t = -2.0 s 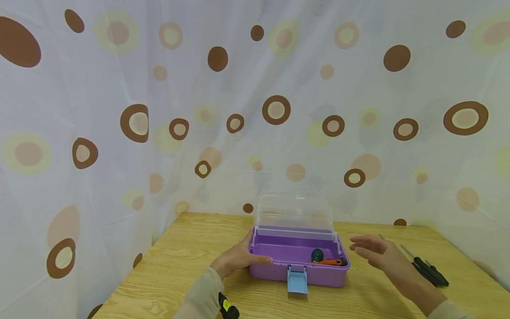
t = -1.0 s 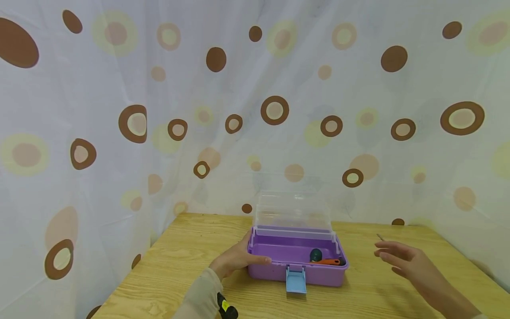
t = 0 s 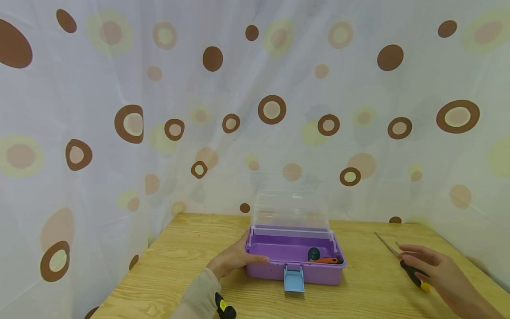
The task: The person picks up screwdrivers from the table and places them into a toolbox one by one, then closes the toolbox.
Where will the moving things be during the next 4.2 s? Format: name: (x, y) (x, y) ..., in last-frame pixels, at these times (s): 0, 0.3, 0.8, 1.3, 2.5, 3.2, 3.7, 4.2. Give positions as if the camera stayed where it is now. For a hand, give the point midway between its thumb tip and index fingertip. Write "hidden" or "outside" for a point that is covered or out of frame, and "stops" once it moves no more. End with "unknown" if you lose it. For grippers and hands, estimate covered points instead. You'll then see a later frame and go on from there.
long screwdriver with black and yellow handle: (404, 265) (404, 265) (404, 265) (404, 265) (403, 261) (404, 260) (408, 253) (407, 250)
right hand: (398, 247) (405, 248) (411, 249) (413, 253) (413, 273) (418, 272) (427, 259) (430, 254)

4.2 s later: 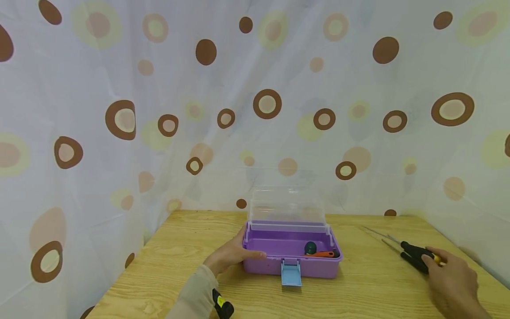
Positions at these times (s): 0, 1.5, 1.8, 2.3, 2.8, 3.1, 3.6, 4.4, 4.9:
long screwdriver with black and yellow handle: (404, 245) (395, 230) (385, 229) (358, 228) (334, 232) (327, 233) (311, 241) (310, 252) (309, 252)
right hand: (425, 246) (415, 233) (407, 232) (380, 227) (358, 226) (350, 226) (336, 228) (334, 235) (332, 236)

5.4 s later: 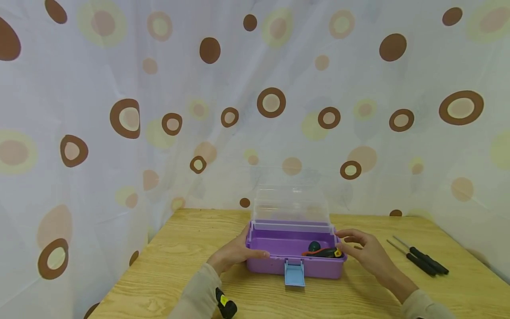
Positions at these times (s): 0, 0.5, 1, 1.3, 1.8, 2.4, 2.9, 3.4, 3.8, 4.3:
long screwdriver with black and yellow handle: (316, 254) (330, 256) stops
right hand: (338, 234) (338, 237) (342, 232) (341, 232) (342, 232) (365, 227) (385, 228) (403, 234) (412, 239) (420, 256)

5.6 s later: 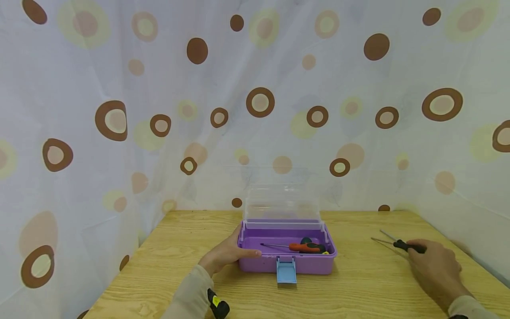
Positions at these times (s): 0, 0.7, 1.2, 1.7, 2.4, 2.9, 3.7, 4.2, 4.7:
small black screwdriver: (399, 245) (397, 235) (392, 231) (375, 225) (349, 214) (332, 211) (316, 210) (302, 212) (296, 221)
right hand: (407, 242) (410, 232) (403, 227) (383, 220) (360, 210) (342, 207) (328, 206) (313, 208) (305, 207)

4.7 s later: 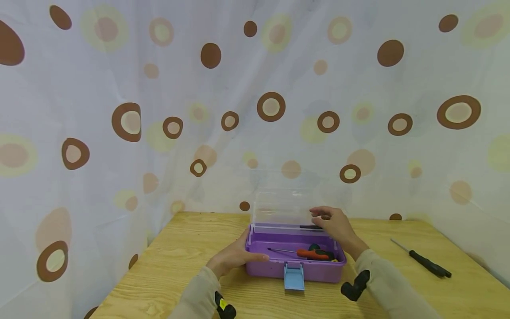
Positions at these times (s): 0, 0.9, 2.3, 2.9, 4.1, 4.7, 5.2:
small black screwdriver: (304, 227) (302, 216) stops
right hand: (314, 213) (321, 214) (359, 211) (389, 220) (418, 239) (423, 261) (423, 257)

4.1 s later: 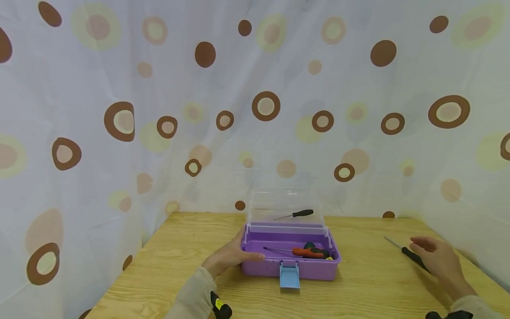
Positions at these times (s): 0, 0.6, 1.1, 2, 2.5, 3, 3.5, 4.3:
medium black screwdriver: (407, 252) (408, 252) (406, 251) (394, 236) (392, 227) (381, 219) (372, 215) (348, 213)
right hand: (410, 236) (415, 258) (415, 254) (410, 231) (405, 224) (397, 215) (388, 212) (365, 207)

